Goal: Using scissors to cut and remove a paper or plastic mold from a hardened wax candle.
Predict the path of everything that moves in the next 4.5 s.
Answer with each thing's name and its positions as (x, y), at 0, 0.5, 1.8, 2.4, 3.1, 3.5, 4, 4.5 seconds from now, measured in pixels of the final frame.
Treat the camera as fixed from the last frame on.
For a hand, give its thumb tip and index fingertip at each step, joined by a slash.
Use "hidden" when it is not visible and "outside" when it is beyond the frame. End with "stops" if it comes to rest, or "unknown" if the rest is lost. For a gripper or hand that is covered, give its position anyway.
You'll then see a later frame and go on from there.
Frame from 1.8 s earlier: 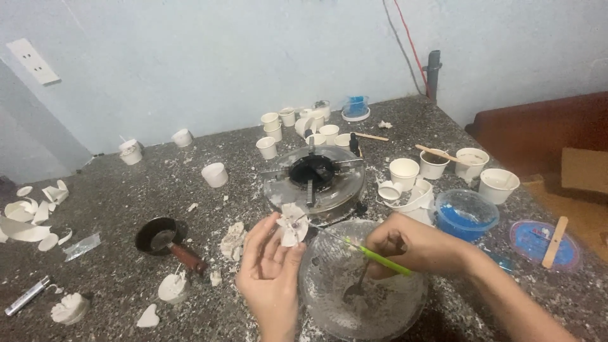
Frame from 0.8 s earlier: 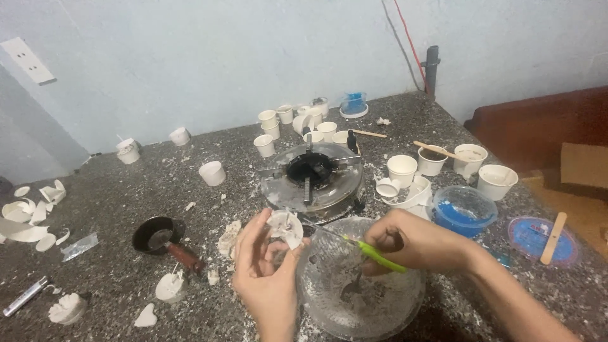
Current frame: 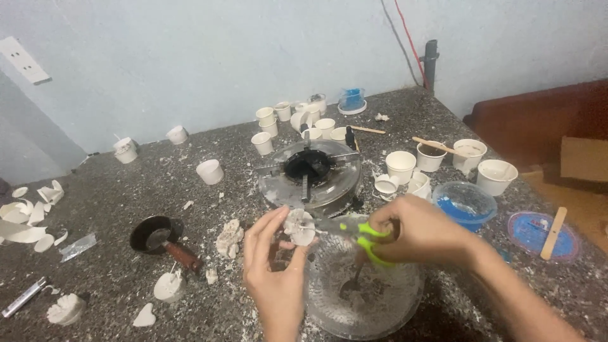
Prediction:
white wax candle: (299, 227) (296, 227) (291, 224) (293, 229) (289, 215) (283, 216) (288, 219) (288, 217)
green-handled scissors: (354, 231) (358, 220) (356, 243) (353, 238) (351, 234) (346, 227) stops
left hand: (314, 241)/(287, 210) (305, 239)/(286, 212) (314, 241)/(273, 206) (310, 241)/(281, 220) (277, 231)/(274, 201) (292, 234)/(265, 203) (292, 233)/(274, 205) (294, 233)/(273, 205)
right hand: (370, 249)/(390, 257) (368, 241)/(408, 234) (363, 273)/(398, 265) (379, 251)/(409, 247) (357, 257)/(395, 260) (351, 254)/(373, 254) (349, 249)/(379, 253) (354, 246)/(381, 254)

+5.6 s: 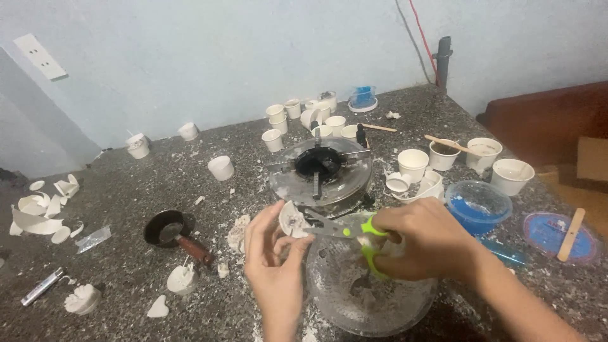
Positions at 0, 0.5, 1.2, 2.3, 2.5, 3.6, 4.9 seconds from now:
left hand: (310, 238)/(281, 203) (309, 240)/(287, 205) (311, 235)/(280, 200) (311, 240)/(283, 203) (308, 237)/(281, 203) (298, 230)/(280, 198) (303, 236)/(281, 200)
right hand: (371, 252)/(386, 255) (366, 239)/(396, 248) (365, 249)/(396, 249) (370, 239)/(400, 252) (376, 239)/(402, 251) (364, 249)/(391, 260) (358, 249)/(379, 257)

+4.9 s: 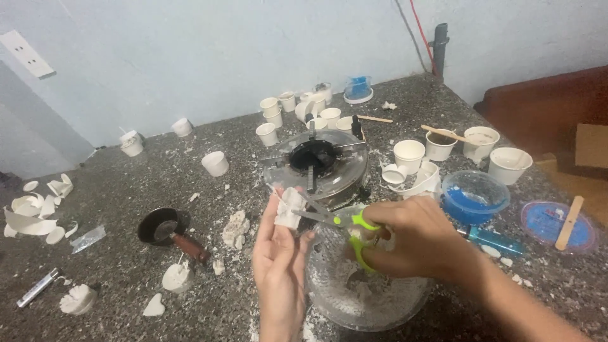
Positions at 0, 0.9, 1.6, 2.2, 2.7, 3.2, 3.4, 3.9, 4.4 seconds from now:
white wax candle: (290, 208) (286, 215) (293, 211) (285, 212) (291, 210) (273, 201) (271, 196) (287, 200) (285, 216)
green-handled scissors: (346, 223) (348, 221) (350, 226) (352, 213) (353, 226) (336, 225) (332, 220) (358, 212) (373, 215)
left hand: (297, 231)/(274, 194) (275, 228)/(273, 196) (292, 224)/(277, 195) (285, 223)/(275, 194) (293, 226)/(279, 196) (269, 220)/(270, 186) (273, 214)/(269, 186) (289, 223)/(278, 193) (289, 237)/(282, 206)
right hand: (353, 243)/(374, 250) (359, 234)/(386, 240) (364, 246)/(392, 252) (383, 219)/(402, 239) (368, 244)/(392, 252) (353, 244)/(375, 246) (334, 241)/(369, 247) (380, 230)/(398, 233) (389, 231)/(402, 239)

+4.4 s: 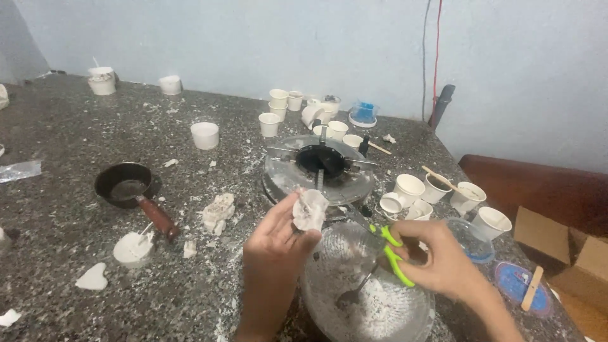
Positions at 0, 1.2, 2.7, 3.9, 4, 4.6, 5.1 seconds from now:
white wax candle: (310, 210) (306, 213) (312, 212) (319, 214) (322, 214) (317, 211) (323, 214)
green-handled scissors: (379, 234) (372, 230) (357, 234) (366, 240) (368, 240) (379, 229) (370, 245)
left hand: (322, 233)/(300, 199) (310, 233)/(295, 199) (318, 232)/(300, 201) (323, 233)/(309, 194) (330, 231)/(313, 194) (326, 237)/(306, 198) (329, 236)/(314, 194)
right hand: (392, 253)/(404, 264) (382, 246)/(388, 259) (373, 254)/(394, 272) (371, 262)/(394, 278) (384, 259)/(398, 276) (389, 250)/(392, 262) (393, 268)/(406, 276)

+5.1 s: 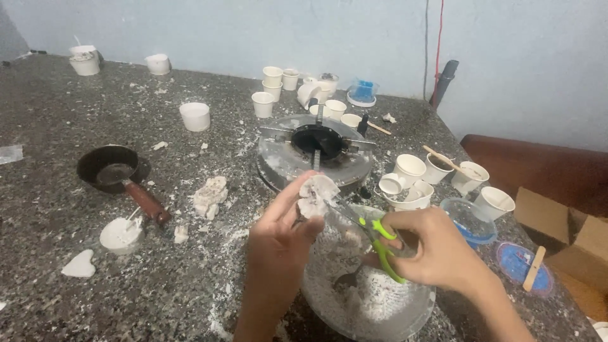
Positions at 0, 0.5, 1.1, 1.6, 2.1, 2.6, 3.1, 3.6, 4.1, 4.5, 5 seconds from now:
white wax candle: (317, 196) (319, 201) (314, 194) (327, 203) (318, 198) (312, 194) (320, 197) (313, 196) (312, 197) (312, 193) (306, 194)
green-handled scissors: (368, 228) (367, 230) (361, 226) (374, 223) (366, 222) (373, 206) (367, 223) (361, 222) (374, 206) (366, 217) (376, 210)
left hand: (323, 218)/(308, 175) (329, 222)/(309, 180) (328, 217)/(302, 179) (341, 218)/(323, 184) (331, 218)/(304, 180) (320, 211)/(301, 182) (332, 215)/(307, 178) (317, 217)/(302, 182) (318, 215)/(302, 187) (323, 213)/(300, 177) (320, 215)/(296, 174)
right hand: (392, 251)/(405, 259) (392, 253)/(408, 261) (372, 250)/(391, 266) (393, 243)/(394, 248) (379, 238)/(396, 256) (379, 227)/(384, 235) (384, 245)/(405, 256) (376, 243)/(393, 260) (384, 234)/(406, 251) (373, 239)/(400, 254) (389, 231)/(396, 245)

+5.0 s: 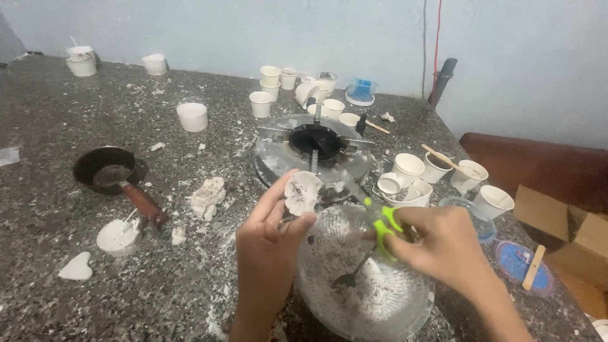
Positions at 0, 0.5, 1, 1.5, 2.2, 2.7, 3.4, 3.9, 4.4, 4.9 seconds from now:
white wax candle: (302, 193) (302, 196) (314, 194) (320, 199) (302, 204) (312, 210) (312, 210) (316, 208) (314, 212) (312, 214)
green-handled scissors: (373, 209) (389, 207) (370, 215) (371, 221) (365, 235) (357, 235) (358, 237) (360, 231) (366, 226) (357, 233)
left hand: (316, 215)/(292, 174) (318, 218)/(296, 178) (320, 217)/(302, 186) (329, 219)/(313, 180) (303, 213)/(304, 194) (309, 222)/(291, 206) (309, 227)/(291, 205) (315, 218)/(305, 199) (316, 222)/(307, 192) (322, 224)/(310, 198)
right hand: (386, 229)/(394, 243) (398, 228)/(411, 247) (386, 238)/(390, 252) (367, 252)/(409, 260) (371, 270)/(386, 276) (349, 271)/(395, 270) (368, 268)/(406, 268) (353, 270)/(395, 265) (356, 262)/(399, 264) (375, 258)/(399, 273)

